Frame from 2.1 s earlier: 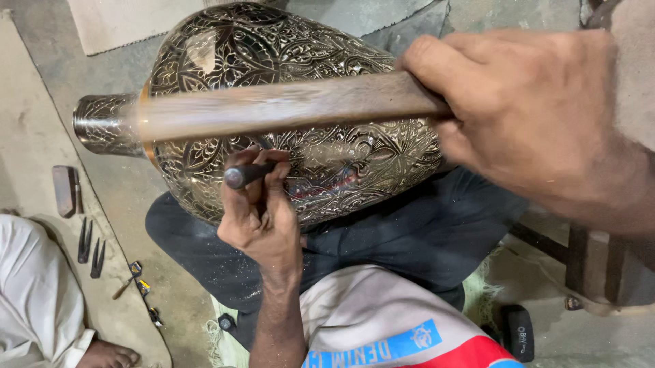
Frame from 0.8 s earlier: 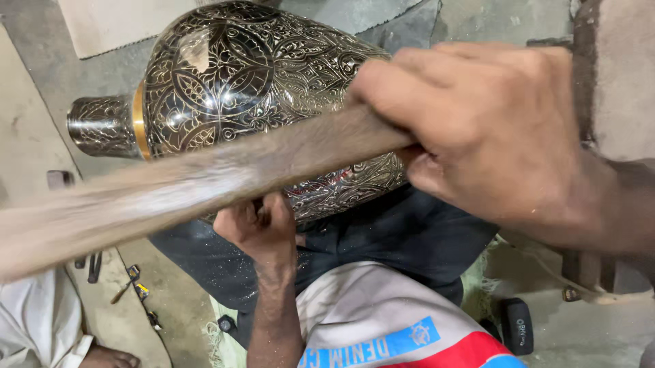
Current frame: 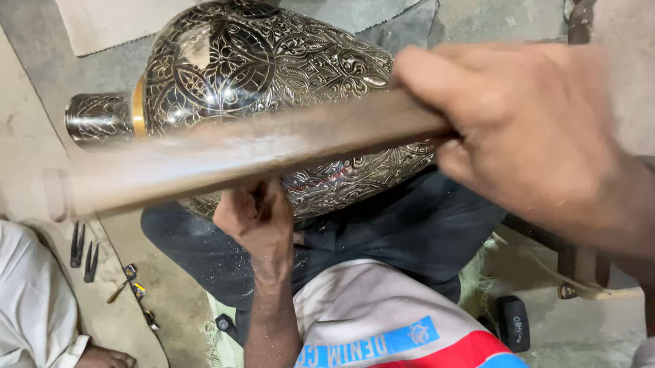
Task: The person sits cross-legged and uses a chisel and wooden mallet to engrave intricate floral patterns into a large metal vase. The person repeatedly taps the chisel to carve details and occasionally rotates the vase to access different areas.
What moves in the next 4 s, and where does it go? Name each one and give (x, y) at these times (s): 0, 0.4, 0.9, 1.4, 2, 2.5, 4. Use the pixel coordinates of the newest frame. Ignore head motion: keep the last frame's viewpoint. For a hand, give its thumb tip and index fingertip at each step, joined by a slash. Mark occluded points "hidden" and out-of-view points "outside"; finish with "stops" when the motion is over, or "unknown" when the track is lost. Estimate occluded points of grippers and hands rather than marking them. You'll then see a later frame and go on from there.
dark steel chisel: (259, 194) (258, 186) (285, 123) (291, 133) (305, 135) (313, 135) (346, 134)
wooden stick mallet: (256, 148) (332, 128) (391, 96) (362, 63) (404, 93) (399, 96) (386, 89)
left hand: (263, 175)/(250, 160) (260, 167)/(250, 152) (296, 136)/(284, 109) (290, 155)/(293, 115) (302, 145)/(310, 124) (317, 141)/(315, 131) (330, 160)/(334, 133)
right hand: (442, 130)/(420, 88) (461, 117)/(456, 82) (466, 130)/(468, 93) (460, 116)/(461, 77) (529, 106)/(515, 74) (512, 114)/(495, 77) (486, 134)/(484, 102)

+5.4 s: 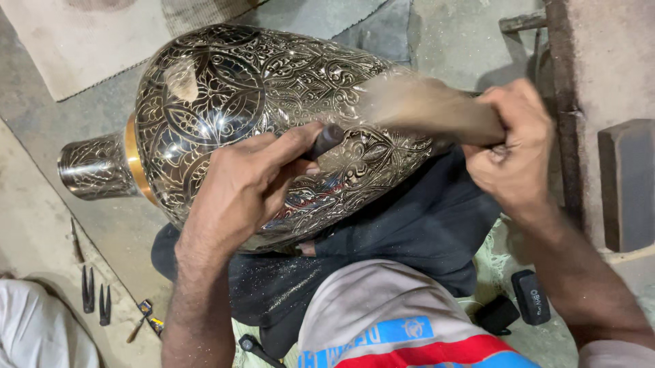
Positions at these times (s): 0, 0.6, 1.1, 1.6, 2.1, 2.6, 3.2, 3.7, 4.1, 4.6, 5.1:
dark steel chisel: (322, 142) (322, 145) (328, 136) (323, 138) (279, 90) (321, 114) (333, 115) (339, 120) (339, 116) (341, 119) (348, 120)
wooden stick mallet: (438, 112) (423, 132) (411, 118) (418, 123) (540, 126) (452, 98) (419, 85) (506, 36) (407, 98) (421, 89) (527, 41)
left hand: (308, 166)/(317, 129) (311, 169)/(320, 133) (311, 159)/(321, 118) (299, 159)/(317, 120) (289, 123)/(276, 66) (307, 138)/(323, 95) (302, 142)/(330, 96) (303, 140)/(333, 105) (327, 142)/(335, 115) (320, 141)/(339, 107) (318, 144)/(346, 105)
right hand: (477, 135)/(477, 109) (474, 152)/(469, 133) (455, 154)/(456, 131) (482, 138)/(479, 121) (447, 174)/(458, 167) (450, 168)/(447, 143) (432, 137)/(441, 104) (428, 136)/(446, 104) (425, 156)/(430, 119) (433, 144)/(437, 131) (437, 139)/(451, 129)

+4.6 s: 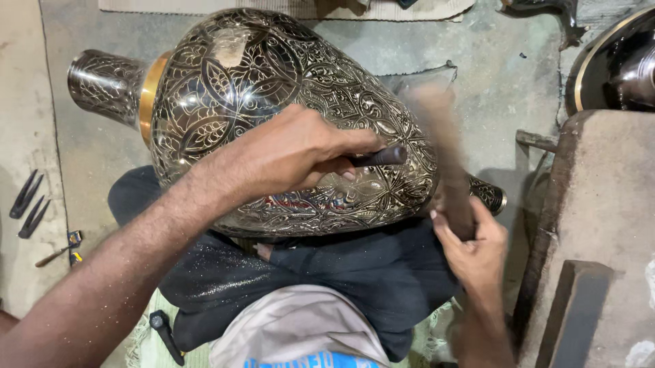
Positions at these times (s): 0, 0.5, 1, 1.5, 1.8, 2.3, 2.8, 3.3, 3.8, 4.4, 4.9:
dark steel chisel: (378, 157) (383, 161) (370, 161) (386, 173) (382, 178) (379, 180) (385, 184) (390, 177) (383, 177) (385, 181) (386, 185)
wooden stick mallet: (448, 164) (556, 167) (432, 172) (436, 175) (510, 191) (433, 194) (483, 216) (436, 204) (430, 182) (507, 197) (446, 193)
left hand: (350, 166)/(380, 146) (346, 168)/(387, 148) (361, 180)/(391, 158) (361, 186)/(378, 170) (360, 195)/(388, 169) (358, 197)/(388, 173) (362, 198)/(393, 172) (370, 187)/(397, 173) (361, 189)/(389, 167) (364, 190)/(383, 173) (347, 184)/(387, 172)
right hand: (438, 215)/(446, 205) (446, 212)/(462, 210) (443, 216)/(450, 207) (428, 211)/(440, 209) (433, 215)/(446, 216) (431, 220)/(437, 216) (448, 235)/(459, 237) (434, 241)/(443, 238) (442, 233)/(453, 220) (454, 215)/(465, 219) (450, 223)/(462, 211)

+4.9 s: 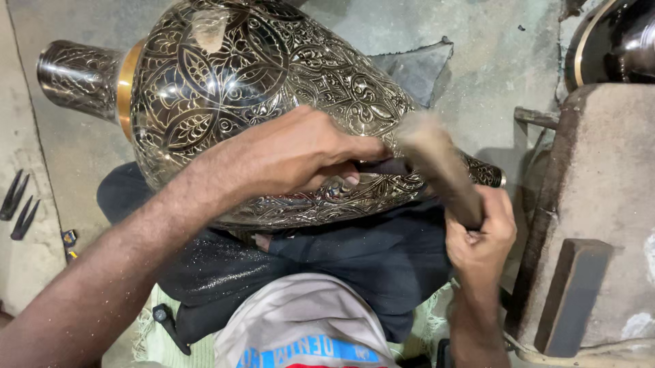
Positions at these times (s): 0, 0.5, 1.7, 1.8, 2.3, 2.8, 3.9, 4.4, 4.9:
dark steel chisel: (382, 167) (383, 170) (386, 181) (386, 182) (390, 172) (385, 164) (391, 171) (384, 172) (383, 172)
wooden stick mallet: (445, 172) (508, 184) (503, 205) (459, 198) (494, 194) (444, 186) (508, 193) (548, 175) (429, 184)
left hand: (340, 167)/(382, 153) (355, 181)/(385, 159) (358, 195)/(389, 174) (360, 198)/(385, 175) (354, 174)/(387, 162) (356, 178)/(390, 155) (362, 185)/(391, 163) (357, 186)/(390, 164) (356, 186)/(377, 168)
right hand: (449, 203)/(462, 190) (438, 204)/(447, 204) (427, 215)/(440, 220) (430, 214)/(443, 215) (424, 237)/(440, 228) (430, 234)/(437, 229) (437, 218)/(453, 218) (445, 222)/(457, 224) (425, 225)/(433, 220)

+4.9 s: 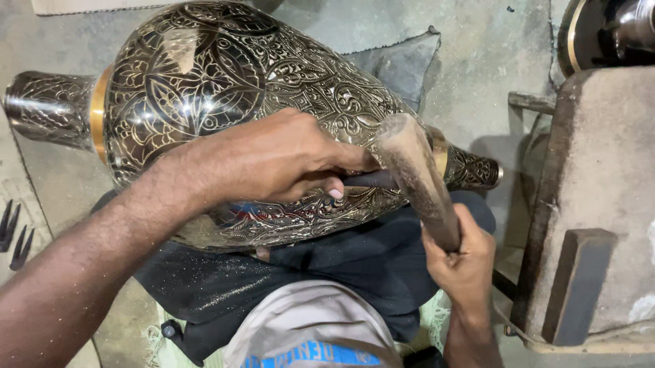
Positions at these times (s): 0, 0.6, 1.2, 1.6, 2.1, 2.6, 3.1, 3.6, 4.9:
large engraved metal vase: (251, 125) (251, 125) (251, 125) (251, 125) (251, 125) (251, 125) (251, 125) (251, 125) (251, 157)
dark steel chisel: (370, 180) (368, 182) (371, 186) (372, 185) (371, 180) (370, 174) (150, 33) hidden (32, 85)
wooden stick mallet: (422, 182) (480, 193) (430, 194) (552, 223) (429, 194) (484, 198) (380, 261) (360, 316) (344, 330)
left hand: (344, 197)/(365, 175) (343, 196)/(371, 176) (343, 195)/(362, 185) (347, 202)/(374, 181) (345, 194)/(378, 174) (343, 192)/(368, 170) (164, 79)/(155, 43) outside/(1, 123) outside/(56, 76)
right hand: (420, 224)/(428, 219) (428, 222)/(440, 226) (413, 229)/(423, 230) (420, 227)/(438, 232) (438, 228)/(443, 224) (437, 231)/(450, 229) (409, 292)/(408, 274) (391, 365)/(384, 304) (517, 166)/(495, 167)

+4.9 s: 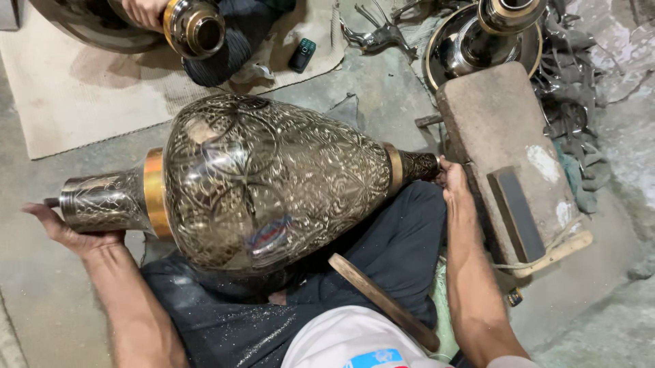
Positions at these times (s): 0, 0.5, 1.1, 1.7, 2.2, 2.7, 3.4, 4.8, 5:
large engraved metal vase: (268, 182) (258, 180) (256, 179) (261, 167) stops
dark steel chisel: (51, 202) (32, 199) (55, 208) (87, 219) (293, 174) (295, 191) hidden hidden (285, 190)
wooden stick mallet: (384, 302) (384, 302) (384, 302) (373, 292) (403, 244) (383, 191) (363, 182) (346, 180) (373, 160)
left hand: (22, 210)/(70, 191) (9, 205)/(66, 186) (24, 187)/(61, 172) (103, 239)/(84, 231) (300, 178)/(297, 163) (303, 193)/(296, 174) (296, 200)/(285, 192) (272, 192)/(273, 193) (298, 188)/(289, 182)
right hand: (433, 139)/(422, 145) (429, 143)/(415, 141) (432, 148)/(421, 147) (388, 324)/(393, 296) (403, 292)/(392, 279) (400, 233)/(405, 212) (396, 212)/(395, 190) (391, 215)/(398, 192) (386, 197)/(396, 170)

